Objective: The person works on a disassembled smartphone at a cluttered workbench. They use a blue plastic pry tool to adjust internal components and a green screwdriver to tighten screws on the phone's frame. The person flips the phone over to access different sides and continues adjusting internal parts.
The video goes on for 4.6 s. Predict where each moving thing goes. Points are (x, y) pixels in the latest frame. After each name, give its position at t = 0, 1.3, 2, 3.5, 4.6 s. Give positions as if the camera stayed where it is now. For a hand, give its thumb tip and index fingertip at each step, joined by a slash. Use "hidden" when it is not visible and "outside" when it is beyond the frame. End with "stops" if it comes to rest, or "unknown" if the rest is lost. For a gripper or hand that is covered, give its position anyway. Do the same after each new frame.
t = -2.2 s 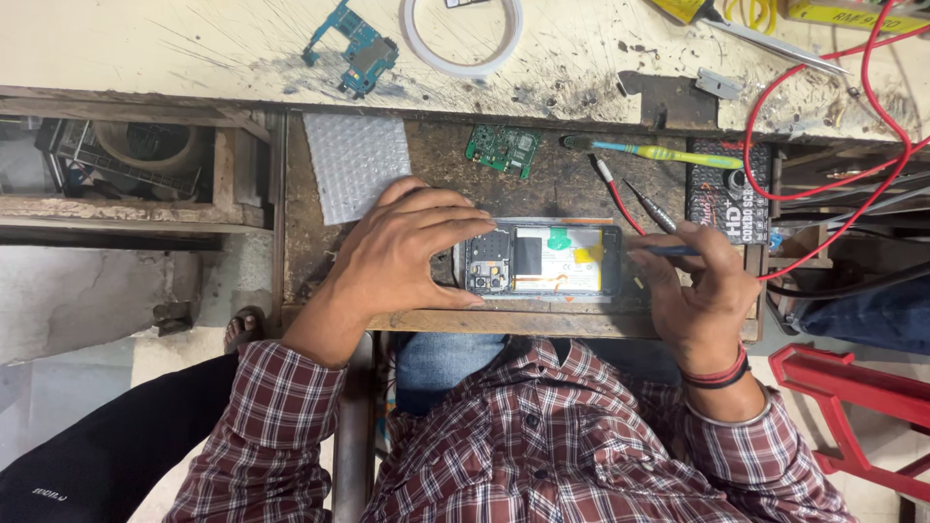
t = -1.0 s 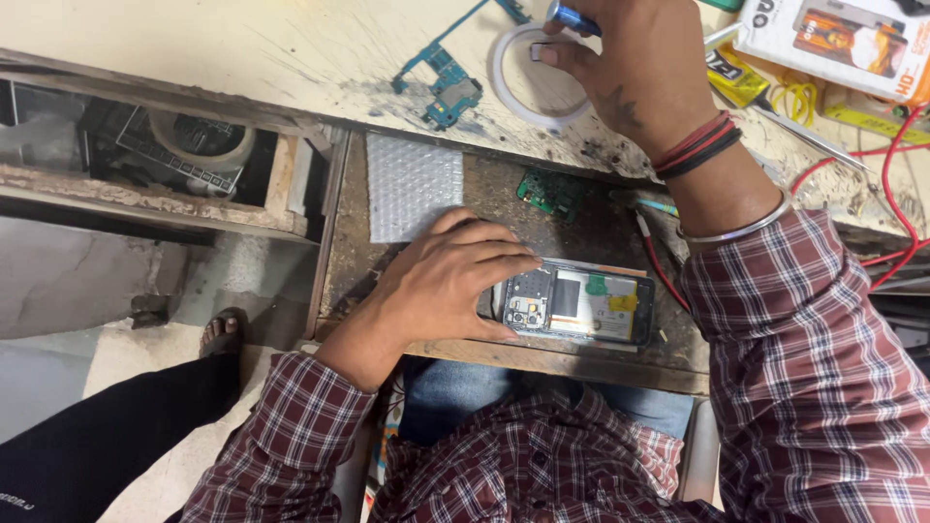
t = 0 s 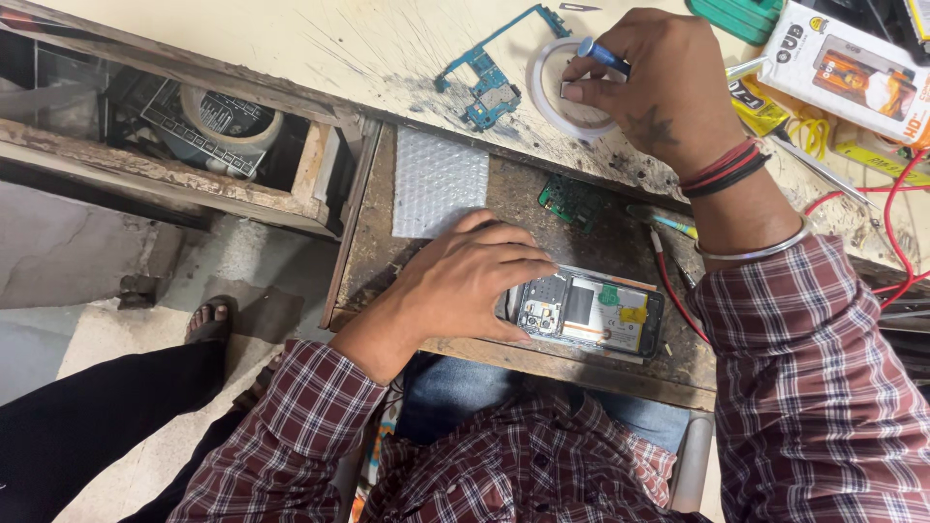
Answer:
blue precision screwdriver: (604, 57) (669, 64) (596, 236) (590, 240) (720, 328)
opened smartphone: (589, 312) (584, 312) (565, 308) (565, 308) (563, 316)
left hand: (523, 346)/(550, 270) (513, 347)/(542, 263) (517, 276)/(515, 244) (509, 257)/(506, 245) (504, 288)/(509, 278)
right hand: (577, 100)/(584, 71) (654, 48)/(668, 47) (586, 234)/(592, 230) (579, 240)/(586, 234) (699, 314)/(769, 312)

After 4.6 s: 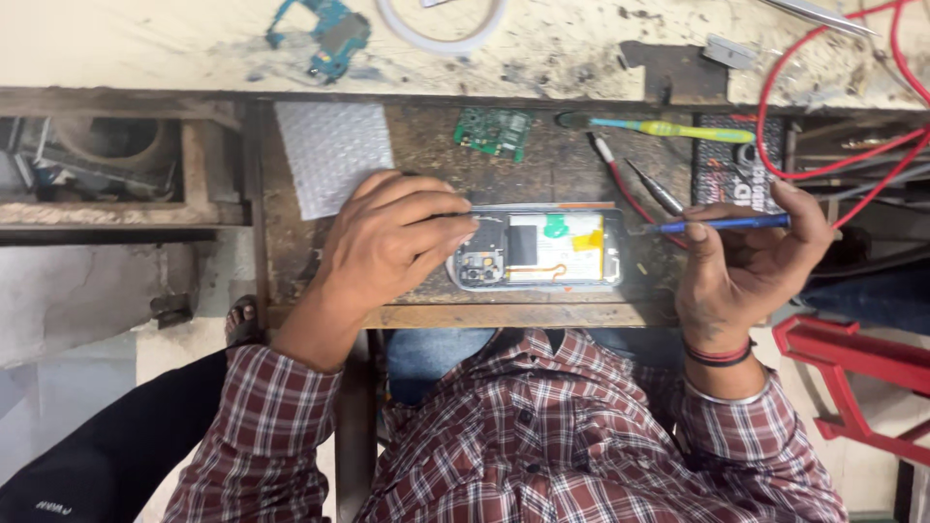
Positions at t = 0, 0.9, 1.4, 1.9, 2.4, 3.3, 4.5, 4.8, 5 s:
blue precision screwdriver: (719, 224) (715, 251) (708, 251) (702, 262) (662, 268) (650, 262) (625, 232) hidden hidden
opened smartphone: (535, 251) (531, 252) (532, 250) (532, 251) (534, 251) (533, 249) (526, 234) (523, 238) (525, 243)
right hand: (693, 213)/(774, 194) (688, 246)/(761, 228) (683, 244)/(755, 228) (666, 257)/(728, 238) (636, 277)/(680, 246) (664, 266)/(668, 245) (614, 240)/(618, 226) (604, 247)/(606, 232) (612, 247)/(617, 217)

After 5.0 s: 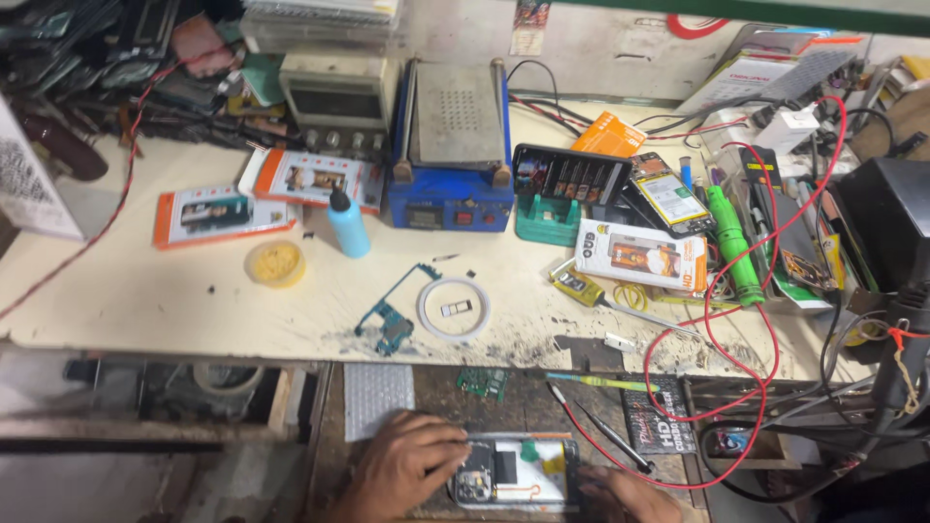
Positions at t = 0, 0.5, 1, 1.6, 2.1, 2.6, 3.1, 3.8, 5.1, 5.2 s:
left hand: (459, 461)/(462, 452) (452, 463)/(456, 453) (435, 465)/(439, 454) (458, 437)/(462, 428) (457, 431)/(455, 422) (458, 425)/(457, 413) (460, 417)/(459, 409) (494, 409)/(491, 402) (499, 424)/(493, 415) (500, 427)/(495, 418)
right hand: (590, 477)/(589, 447) (575, 486)/(581, 457) (567, 494)/(564, 480) (575, 453)/(579, 423) outside outside outside (528, 416)/(558, 406) (533, 419)/(562, 415) (531, 421)/(561, 419)

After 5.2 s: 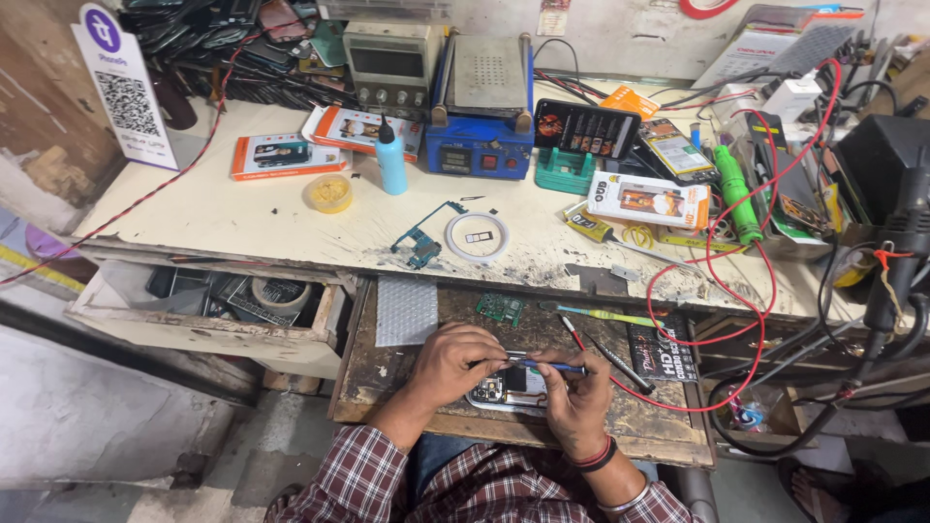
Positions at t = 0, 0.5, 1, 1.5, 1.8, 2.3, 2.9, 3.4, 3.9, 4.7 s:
blue precision screwdriver: (552, 365) (551, 369) (545, 372) (541, 373) (546, 374) (557, 370) (638, 377) (640, 385) (648, 401) (634, 423)
left hand: (513, 366)/(508, 359) (512, 367)/(507, 360) (511, 364)/(507, 360) (507, 363)/(507, 360) (500, 359)/(508, 359) (506, 351)/(511, 342) (512, 359)/(509, 351) (514, 364)/(511, 357) (507, 371)/(503, 367) (497, 377)/(494, 371)
right hand: (541, 356)/(569, 353) (538, 359)/(567, 353) (535, 364)/(562, 356) (529, 366)/(558, 361) (529, 364)/(557, 360) (544, 361)/(572, 351) (621, 374)/(658, 353) (624, 385)/(659, 361) (626, 401)/(667, 376) (613, 423)/(649, 392)

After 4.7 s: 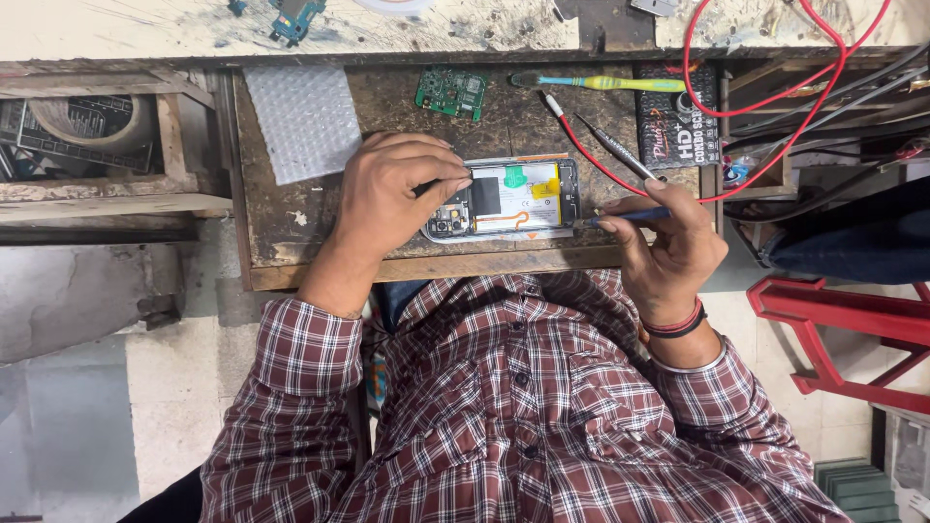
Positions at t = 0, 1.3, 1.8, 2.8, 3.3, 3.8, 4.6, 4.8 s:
blue precision screwdriver: (631, 216) (598, 221) (594, 217) (593, 199) (595, 196) (594, 198) (581, 200) (580, 202)
left hand: (464, 181)/(459, 175) (467, 179)/(464, 173) (460, 178)/(458, 168) (469, 168)/(466, 162) (479, 160)/(473, 158) (473, 164)/(469, 160) stops
right hand: (604, 217)/(654, 179) (583, 220)/(610, 190) (579, 218)/(606, 182) (572, 207)/(592, 182) (581, 200)/(608, 167) (572, 202)/(601, 173) (567, 207)/(590, 177) (566, 212)/(585, 177)

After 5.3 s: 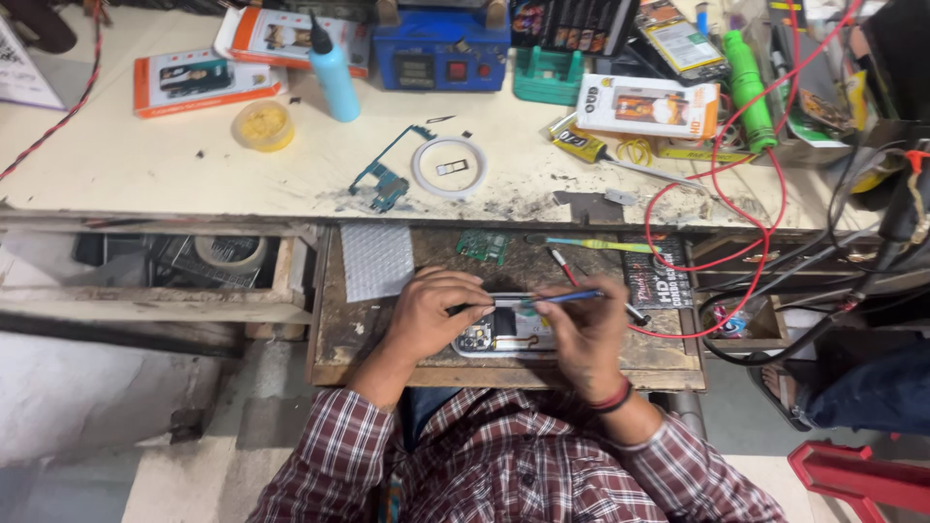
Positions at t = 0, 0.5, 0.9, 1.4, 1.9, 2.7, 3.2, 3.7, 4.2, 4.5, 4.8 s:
blue precision screwdriver: (564, 296) (524, 303) (519, 304) (518, 304) (514, 309) (527, 312) (593, 308) (545, 332) (517, 333) (513, 335) (505, 341)
left hand: (494, 310)/(490, 303) (477, 309)/(471, 301) (478, 311)/(475, 300) (478, 311)/(474, 300) (464, 312)/(464, 304) (494, 329)/(485, 303) (490, 302)/(489, 287) (502, 307)/(496, 293) stops
right hand: (539, 296)/(580, 269) (509, 294)/(544, 279) (504, 296)/(538, 284) (504, 297)/(538, 284) (493, 301)/(526, 288) (511, 305)/(547, 291) (580, 307)/(621, 281) (530, 339)/(562, 303) (504, 343)/(526, 304) (502, 344)/(523, 304) (492, 353)/(506, 318)

